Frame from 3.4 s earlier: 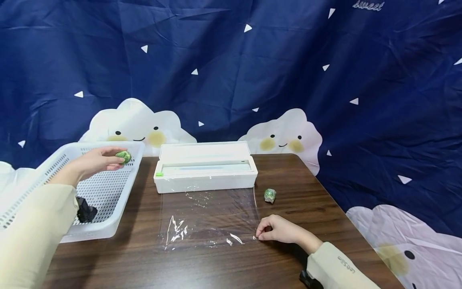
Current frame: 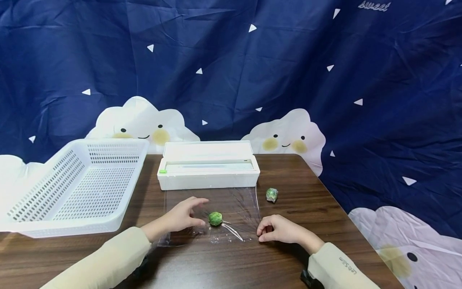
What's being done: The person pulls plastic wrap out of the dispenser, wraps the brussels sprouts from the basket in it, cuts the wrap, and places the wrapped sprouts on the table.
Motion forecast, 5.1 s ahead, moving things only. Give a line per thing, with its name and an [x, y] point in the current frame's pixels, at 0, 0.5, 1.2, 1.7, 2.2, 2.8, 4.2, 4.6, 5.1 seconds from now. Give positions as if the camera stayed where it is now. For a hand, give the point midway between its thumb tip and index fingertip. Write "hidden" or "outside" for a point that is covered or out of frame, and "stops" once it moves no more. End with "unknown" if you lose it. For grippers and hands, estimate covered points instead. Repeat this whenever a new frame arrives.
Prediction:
clear plastic wrap sheet: [213, 217] [212, 217] [213, 214] [213, 210] [213, 207] stops
left hand: [213, 212] [187, 238] [177, 242] [177, 228] [178, 215] [181, 208] [185, 215] [183, 215] [190, 206]
right hand: [264, 238] [265, 240] [265, 235] [265, 222] [263, 213] [263, 207] [255, 213] [257, 214] [251, 209]

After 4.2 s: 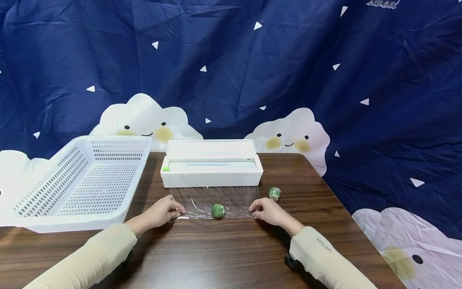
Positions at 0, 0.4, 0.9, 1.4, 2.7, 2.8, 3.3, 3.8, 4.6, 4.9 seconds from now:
green brussels sprout: [218, 211] [218, 211] [218, 211] [218, 211] [217, 204] [217, 203] [216, 205] [217, 201] stops
clear plastic wrap sheet: [217, 205] [218, 205] [217, 205] [218, 203] [216, 195] stops
left hand: [188, 214] [186, 213] [193, 205] [219, 212] [217, 202] [216, 202] [216, 208] [214, 204] stops
right hand: [258, 212] [260, 214] [254, 208] [230, 209] [225, 201] [226, 201] [227, 206] stops

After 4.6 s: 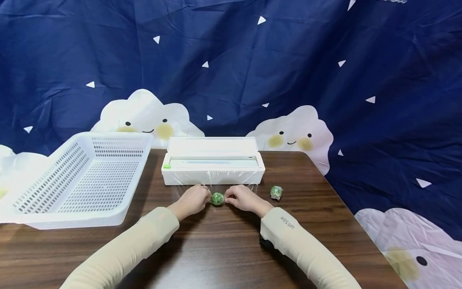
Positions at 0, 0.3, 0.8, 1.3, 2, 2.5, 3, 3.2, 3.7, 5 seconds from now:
green slide cutter tab: [167, 166] [167, 166] [167, 166] [167, 166] [167, 166] [167, 166] [167, 166] [167, 166] [166, 166] [197, 165]
left hand: [211, 201] [214, 201] [216, 200] [206, 184] [182, 164] [172, 164] stops
right hand: [230, 201] [231, 202] [232, 201] [229, 188] [213, 168] [197, 162] [183, 163] [178, 164] [176, 166] [205, 165]

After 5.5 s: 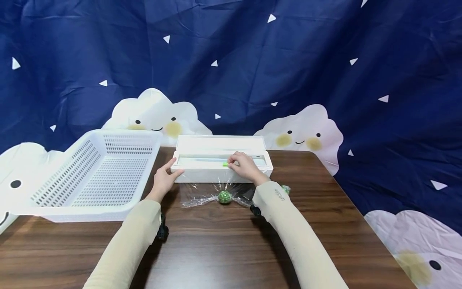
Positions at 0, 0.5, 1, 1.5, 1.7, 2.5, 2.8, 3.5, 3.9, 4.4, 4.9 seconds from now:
green slide cutter tab: [226, 165] [248, 165] [262, 164] [265, 165] [264, 165] [269, 165] stops
left hand: [184, 163] [184, 163] [184, 163] [184, 163] [184, 163] [184, 163] [185, 164] [186, 169] [187, 170] [187, 179] [184, 190]
right hand: [234, 164] [256, 165] [268, 165] [273, 166] [273, 166] [277, 166] [274, 163] [268, 169] [270, 171] [273, 178] [273, 193]

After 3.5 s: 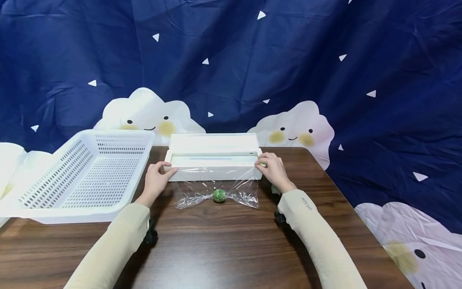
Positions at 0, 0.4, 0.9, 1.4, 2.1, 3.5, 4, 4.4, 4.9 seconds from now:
clear plastic wrap sheet: [218, 188] [218, 188] [218, 192] [218, 196] stops
left hand: [180, 167] [181, 169] [180, 177] [178, 188] [177, 206] [208, 182] [222, 193] [221, 194] [220, 198]
right hand: [261, 166] [262, 167] [265, 175] [265, 189] [263, 208] [244, 186] [226, 193] [225, 192] [229, 197]

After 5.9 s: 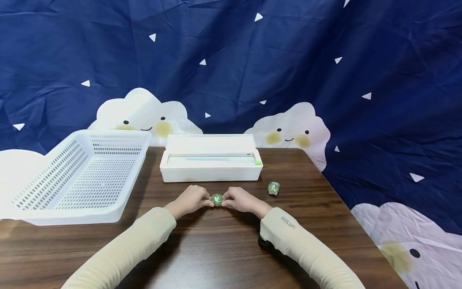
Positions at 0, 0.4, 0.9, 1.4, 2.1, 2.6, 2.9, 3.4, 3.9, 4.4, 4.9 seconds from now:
right hand: [226, 203] [229, 205] [229, 206] [230, 208] [230, 211] [226, 211] [225, 214] [226, 215] [224, 214] [221, 208] [221, 202]

